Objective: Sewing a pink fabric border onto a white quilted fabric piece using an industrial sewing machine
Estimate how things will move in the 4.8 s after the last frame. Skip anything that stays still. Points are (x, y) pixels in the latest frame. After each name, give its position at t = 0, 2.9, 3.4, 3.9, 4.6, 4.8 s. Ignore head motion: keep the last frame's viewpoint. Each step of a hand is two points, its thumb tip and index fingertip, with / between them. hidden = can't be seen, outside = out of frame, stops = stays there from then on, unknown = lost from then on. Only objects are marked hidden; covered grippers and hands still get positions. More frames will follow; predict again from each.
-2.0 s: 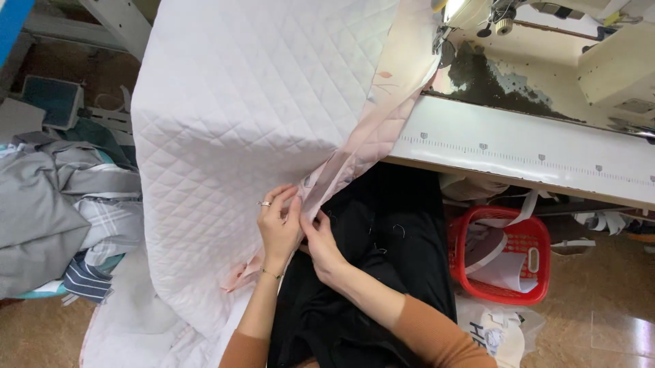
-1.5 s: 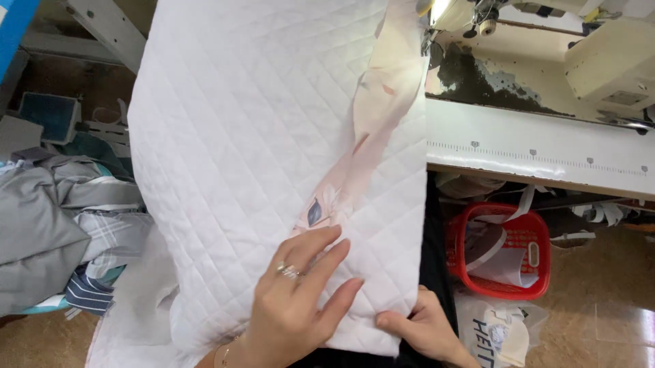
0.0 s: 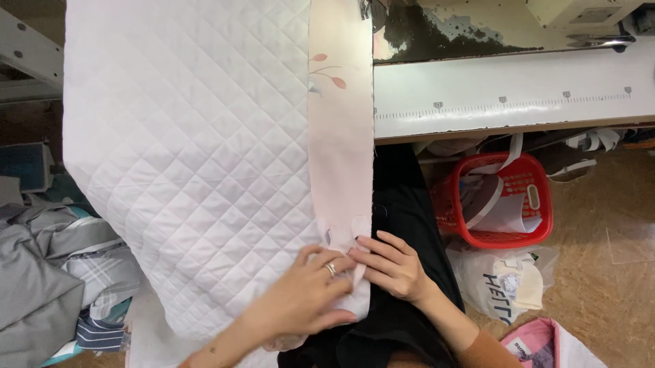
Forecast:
white quilted fabric: (210, 153) (252, 35) (215, 61) outside outside outside
pink floral border strip: (341, 143) (348, 67) (346, 69) (346, 69) (347, 59) (352, 51)
left hand: (351, 304)/(346, 276) outside outside outside outside unknown
right hand: (366, 272)/(363, 270) (380, 148)/(374, 139) (384, 154)/(368, 144) (372, 148)/(361, 143) (376, 83)/(365, 80) (377, 57)/(364, 51)

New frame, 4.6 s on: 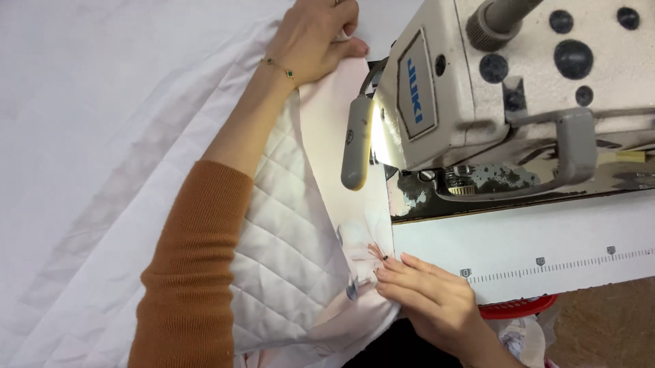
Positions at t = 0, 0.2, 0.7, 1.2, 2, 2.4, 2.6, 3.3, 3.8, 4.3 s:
white quilted fabric: (143, 184) (146, 176) (203, 186) (196, 145) (163, 264) (169, 322) (177, 320) outside outside (209, 330)
pink floral border strip: (348, 199) (356, 203) (355, 178) (358, 139) (336, 211) (321, 210) (317, 208) (341, 305) (360, 279) (357, 279)
right hand: (395, 296)/(380, 288) (394, 253)/(377, 247) (439, 142)/(438, 148) outside (440, 220)/(437, 200) outside/(320, 362) outside/(285, 351) outside outside outside

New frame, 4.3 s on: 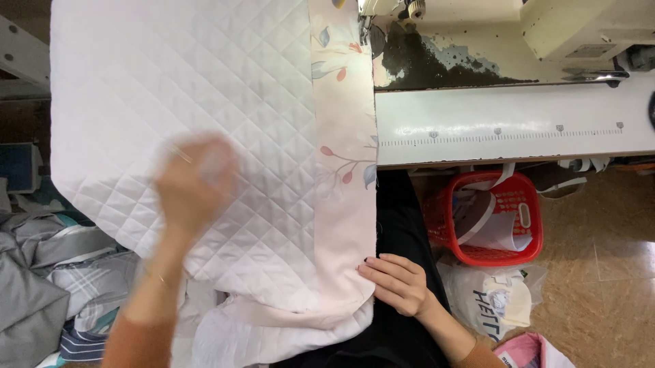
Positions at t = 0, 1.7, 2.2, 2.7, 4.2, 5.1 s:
white quilted fabric: (225, 128) (213, 66) (210, 26) hidden (192, 70) (251, 187)
pink floral border strip: (345, 164) (349, 119) (349, 92) hidden (331, 75) (279, 135)
left hand: (232, 173)/(221, 157) outside outside unknown

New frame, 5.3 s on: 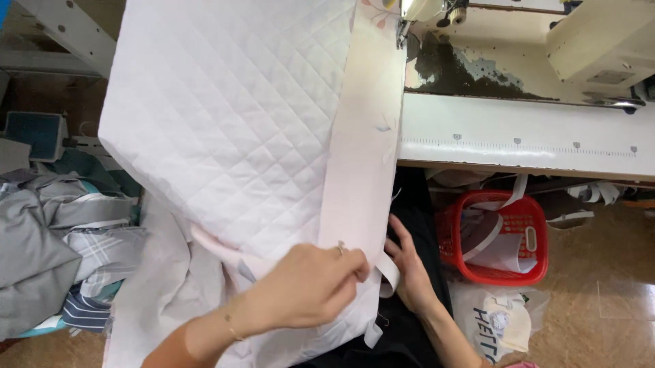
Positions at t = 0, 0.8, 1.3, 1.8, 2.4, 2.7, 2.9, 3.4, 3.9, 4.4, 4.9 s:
white quilted fabric: (251, 143) (250, 103) (240, 47) (250, 37) (267, 2) outside outside (253, 53) (276, 24) (262, 66) (246, 95)
pink floral border strip: (363, 143) (370, 131) (374, 96) (374, 90) (377, 66) (377, 69) (374, 75) (380, 28) (389, 28) (378, 77) (366, 82)
white elastic strap: (389, 272) hidden hidden hidden hidden hidden (410, 136) (410, 136) (410, 136) (410, 136) (434, 167)
left hand: (346, 275)/(355, 272) (361, 164)/(357, 158) (386, 18)/(389, 2) (385, 8)/outside outside outside outside outside outside outside (321, 169)/(316, 164)
right hand: (396, 254)/(389, 223) (390, 240)/(378, 235) (389, 225)/(373, 218) (391, 214)/(372, 206) (390, 153)/(383, 145) (403, 98)/(389, 102) (405, 80)/(394, 81) outside outside (465, 31)/(463, 28) (415, 182)/(427, 135)

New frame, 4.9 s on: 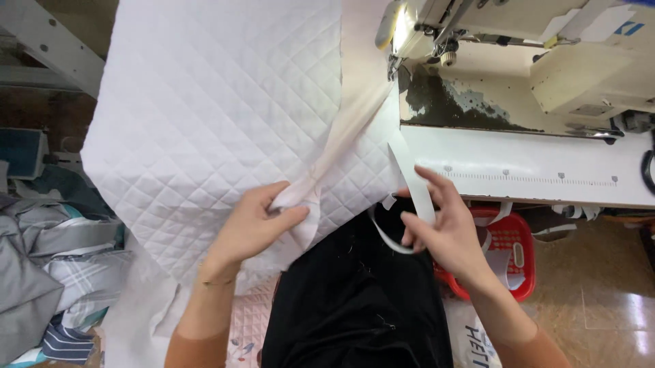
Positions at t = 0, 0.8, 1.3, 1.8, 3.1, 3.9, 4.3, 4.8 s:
white quilted fabric: (230, 138) (233, 130) (239, 110) (232, 119) (228, 119) (234, 120) (234, 133) (241, 130)
pink floral border strip: (353, 118) (367, 162) (366, 145) (364, 154) (371, 143) (361, 136) (352, 147) (363, 145)
white elastic strap: (422, 202) (238, 149) (238, 149) (238, 149) (278, 159) (219, 108) stops
white elastic strap: hidden hidden hidden (389, 224) (304, 216) (292, 216) (285, 217) (285, 217)
left hand: (308, 211)/(303, 205) (135, 142)/(106, 128) (113, 20)/(107, 29) (249, 151)/(240, 156) (272, 156)/(285, 138) (352, 224)/(359, 222) (359, 238)/(344, 209) (365, 252)/(367, 262)
right hand: (403, 223)/(414, 174) (353, 233)/(366, 222) (341, 295)/(349, 292) (357, 283)/(366, 264) (378, 237)/(368, 214) (368, 251)/(365, 240) (379, 241)/(360, 227) (385, 244)/(388, 242)

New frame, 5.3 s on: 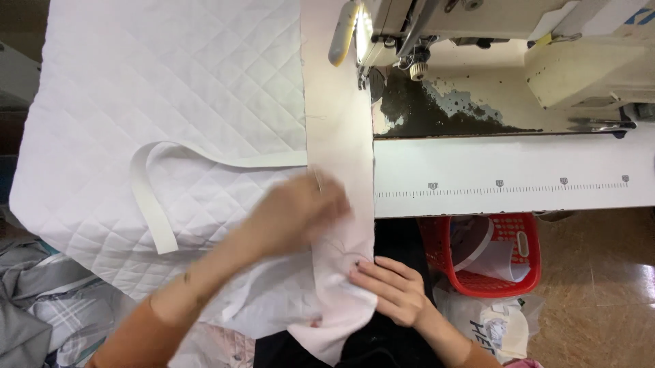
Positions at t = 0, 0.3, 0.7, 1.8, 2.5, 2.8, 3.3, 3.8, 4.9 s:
white quilted fabric: (184, 164) (180, 112) (190, 106) (178, 99) (223, 99) (234, 109) (200, 123) (200, 123) (212, 199)
pink floral border strip: (340, 153) (341, 151) (340, 133) (341, 119) (354, 73) (360, 84) (346, 102) (344, 144) (346, 191)
white elastic strap: (246, 286) (246, 286) (246, 286) (246, 286) (246, 286) (246, 286) (246, 286) (203, 124) (174, 145)
left hand: (340, 216)/(342, 204) (347, 61)/(352, 42) (353, 63)/(350, 45) outside outside outside (234, 144)/(208, 105) (111, 88)/(117, 70) (71, 164)/(13, 163)
right hand: (369, 298)/(358, 286) (388, 304)/(367, 282) (386, 286)/(369, 267) (370, 164)/(354, 157) outside outside (437, 121)/(430, 111) (351, 261)/(353, 251) (351, 361)/(357, 356)

